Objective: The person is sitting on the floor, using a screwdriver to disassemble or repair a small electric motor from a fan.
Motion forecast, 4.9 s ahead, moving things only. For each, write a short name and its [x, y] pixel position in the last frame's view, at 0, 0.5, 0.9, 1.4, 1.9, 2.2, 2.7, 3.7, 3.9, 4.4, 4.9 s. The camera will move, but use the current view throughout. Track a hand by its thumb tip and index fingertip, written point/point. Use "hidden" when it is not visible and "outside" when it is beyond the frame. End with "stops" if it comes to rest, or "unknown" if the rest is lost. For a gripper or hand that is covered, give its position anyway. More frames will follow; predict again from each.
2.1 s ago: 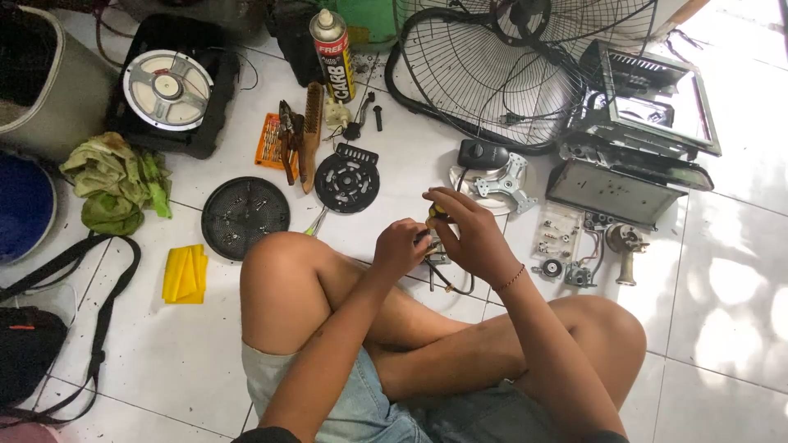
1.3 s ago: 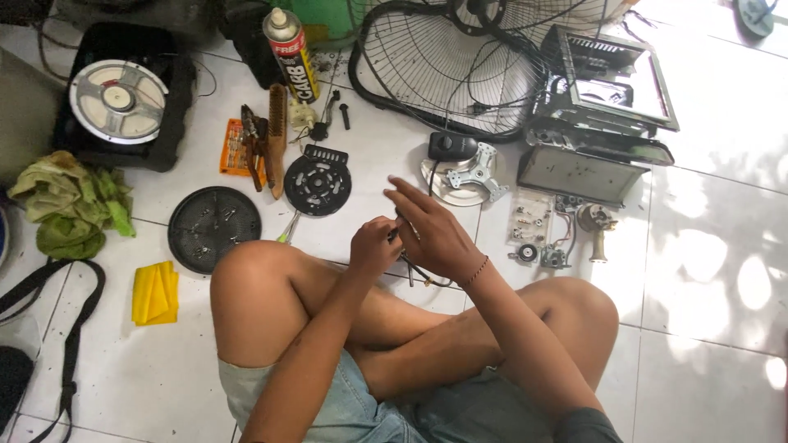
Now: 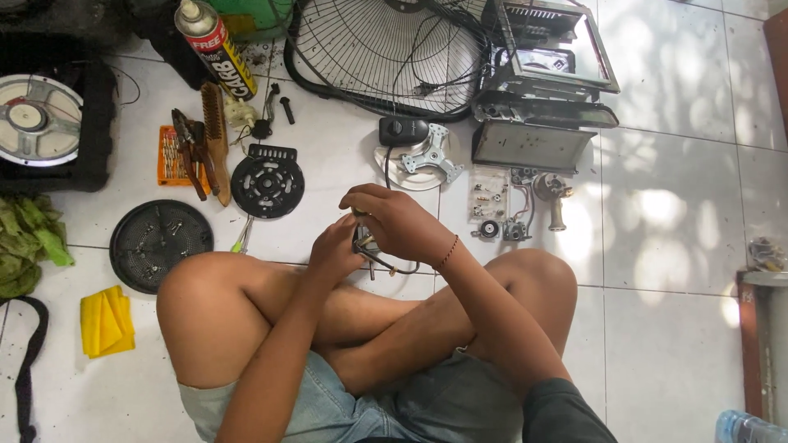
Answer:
yellow and black screwdriver: [361, 214] [363, 206] [362, 205] [374, 193] [356, 208] [364, 199] [429, 193] [396, 219] [398, 233] [392, 230] [395, 223]
small metal fan motor with cord: [363, 241] [370, 234] [370, 234] [376, 231] [366, 234] [370, 233] [378, 231] [373, 226] stops
left hand: [364, 255]/[364, 216] [376, 250]/[368, 218] [375, 251]/[365, 221] [380, 252]/[363, 218] [377, 253]/[364, 222] [375, 251]/[366, 212] [379, 240]/[366, 209] [379, 249]/[363, 211] stops
right hand: [366, 218]/[344, 203] [362, 210]/[345, 188] [364, 213]/[340, 188] [361, 203]/[362, 176] [353, 215]/[340, 198] [364, 213]/[350, 177] [427, 197]/[420, 166] [403, 226]/[392, 208] [403, 242]/[383, 232] [397, 240]/[381, 226] [399, 237]/[382, 200]

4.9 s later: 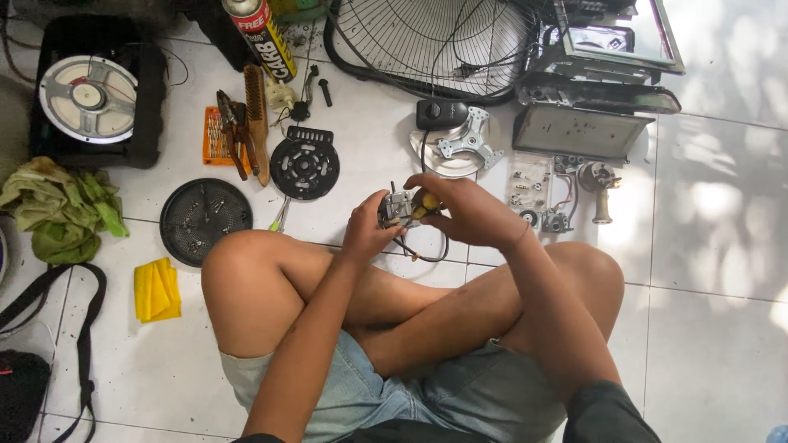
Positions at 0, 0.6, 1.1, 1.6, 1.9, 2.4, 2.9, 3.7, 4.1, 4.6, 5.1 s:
yellow and black screwdriver: [422, 208] [427, 170] [428, 171] [435, 162] [422, 175] [409, 181] [409, 180] [409, 177] [409, 176] [406, 181] [397, 181]
left hand: [406, 235]/[390, 196] [406, 235]/[387, 197] [403, 234]/[375, 180] [404, 237]/[388, 198] [398, 231]/[392, 205] [399, 229]/[389, 204] stops
right hand: [426, 222]/[410, 184] [433, 157]/[442, 139] [435, 157]/[444, 138] [440, 153]/[455, 128] [420, 171]/[432, 145] [405, 180]/[414, 154] [405, 180]/[412, 154] [405, 179]/[414, 154] [406, 178]/[413, 153] [403, 190]/[402, 161] [383, 190]/[393, 161]

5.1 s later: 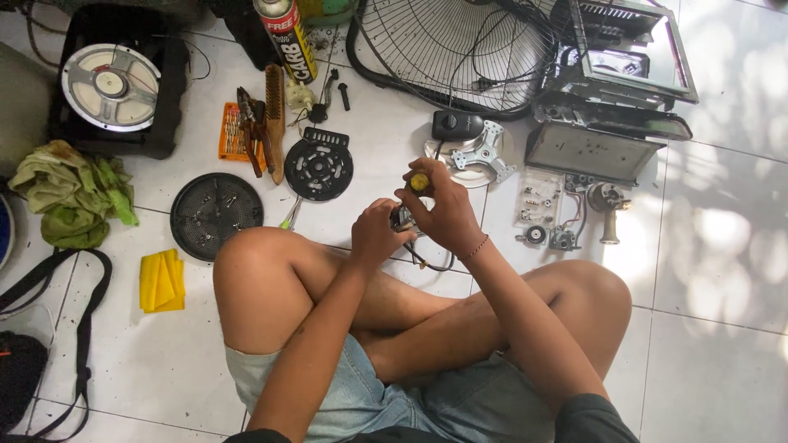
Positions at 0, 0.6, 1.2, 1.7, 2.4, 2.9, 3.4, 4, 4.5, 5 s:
yellow and black screwdriver: [416, 186] [405, 196] [408, 191] [508, 155] [630, 173] [623, 172] [619, 171] [611, 172] [607, 171] [603, 172]
small metal fan motor with cord: [406, 219] [403, 222] [402, 221] [410, 222] [406, 221] [411, 217] [411, 201] [395, 210] [406, 237] [403, 230]
left hand: [413, 236]/[397, 210] [417, 239]/[398, 202] [419, 239]/[398, 204] [411, 248]/[401, 200] [375, 219]/[377, 193] [412, 227]/[411, 199] [401, 232]/[393, 172] [380, 210]/[386, 196] [408, 206]/[406, 224] [397, 199]/[404, 214]
right hand: [401, 194]/[413, 166] [388, 203]/[401, 180] [393, 196]/[402, 172] [535, 131]/[544, 115] [665, 151]/[646, 139] [663, 150]/[642, 139] [659, 144]/[640, 141] [651, 146]/[631, 142] [648, 143]/[626, 139] [646, 143]/[626, 139]

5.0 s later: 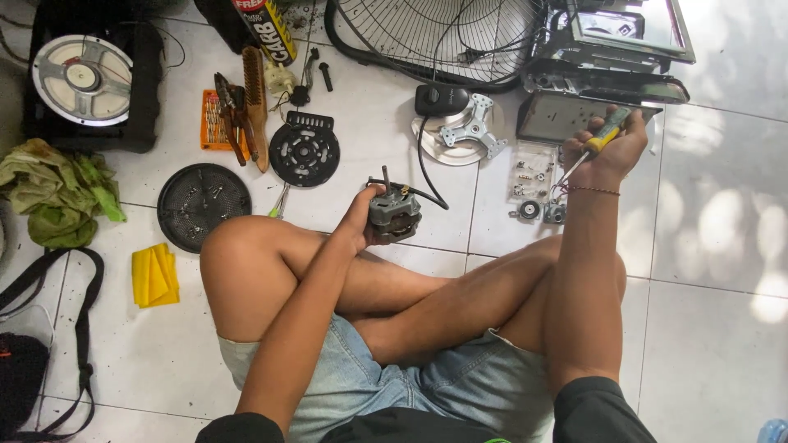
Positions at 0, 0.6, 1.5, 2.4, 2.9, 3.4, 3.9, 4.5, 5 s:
yellow and black screwdriver: [596, 143] [579, 138] [429, 183] [428, 184] [437, 183] [463, 160] [462, 145] [457, 159] [436, 162]
small metal fan motor with cord: [394, 214] [392, 212] [397, 205] [398, 206] [395, 203] [401, 214] [408, 249] [387, 200] [409, 232]
left hand: [385, 183]/[395, 198] [387, 180]/[395, 193] [398, 186]/[387, 190] [397, 185]/[387, 192] [392, 184]/[383, 189] [406, 202]/[392, 200] [409, 241]/[416, 232] [396, 193]/[388, 177] [420, 234]/[416, 217]
right hand: [639, 109]/[618, 107] [619, 94]/[600, 96] [416, 193]/[408, 181] [417, 194]/[407, 182] [423, 201]/[425, 188] [447, 170]/[447, 157] [436, 142]/[441, 125] [429, 166]/[436, 166] [410, 171]/[419, 164]

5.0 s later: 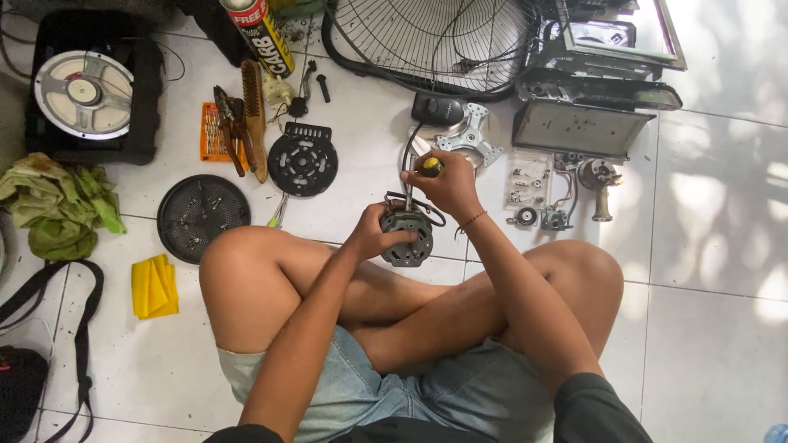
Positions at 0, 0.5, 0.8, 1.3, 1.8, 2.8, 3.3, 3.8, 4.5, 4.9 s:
yellow and black screwdriver: [432, 167] [444, 191] [445, 187] [432, 199] [411, 198] [419, 194] [420, 196] [425, 202] [423, 198] [430, 199]
small metal fan motor with cord: [406, 237] [407, 239] [407, 239] [388, 211] [387, 212] [393, 220] [391, 217] [391, 214] stops
left hand: [418, 239]/[413, 222] [417, 242]/[414, 224] [417, 242]/[414, 223] [398, 202]/[384, 199] [393, 197]/[383, 204] [394, 199]/[387, 211] [398, 203]/[389, 207] [396, 204]/[385, 207] stops
right hand: [407, 177]/[415, 170] [413, 178]/[406, 162] [410, 179]/[413, 170] [415, 211]/[408, 195] [400, 214]/[388, 192] [398, 198]/[405, 195] [402, 200]/[413, 197] [415, 209]/[419, 205] [412, 204]/[420, 203] [420, 205]/[422, 203]

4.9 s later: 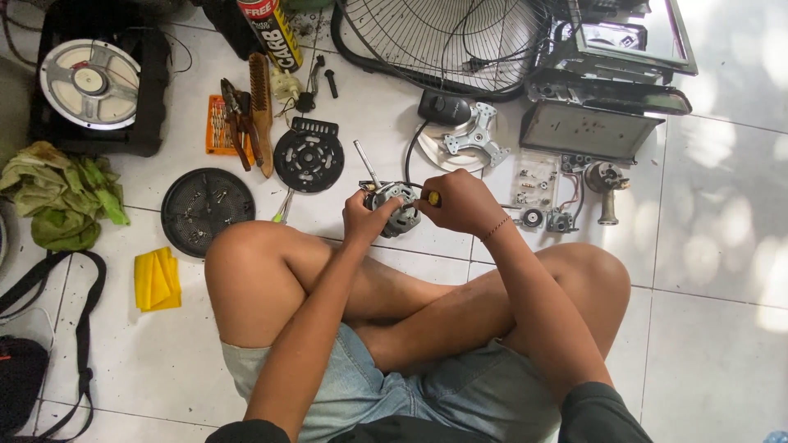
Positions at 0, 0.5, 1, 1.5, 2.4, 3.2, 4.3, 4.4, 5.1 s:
yellow and black screwdriver: [436, 198] [433, 198] [433, 199] [434, 199] [438, 191] [437, 192] [436, 169] [446, 156] [436, 162]
left hand: [401, 201]/[386, 203] [401, 200]/[386, 203] [402, 200]/[387, 202] [402, 200]/[385, 203] [402, 222]/[392, 183] [389, 206]/[391, 190] [370, 182]/[374, 175] [368, 184]/[361, 169] [400, 222]/[384, 175]
right hand: [426, 205]/[428, 202] [425, 205]/[420, 196] [422, 199]/[433, 203] [427, 206]/[428, 200] [428, 206]/[433, 193] [431, 205]/[431, 197] [415, 165]/[416, 145] [434, 166]/[430, 135] [428, 155]/[447, 136]

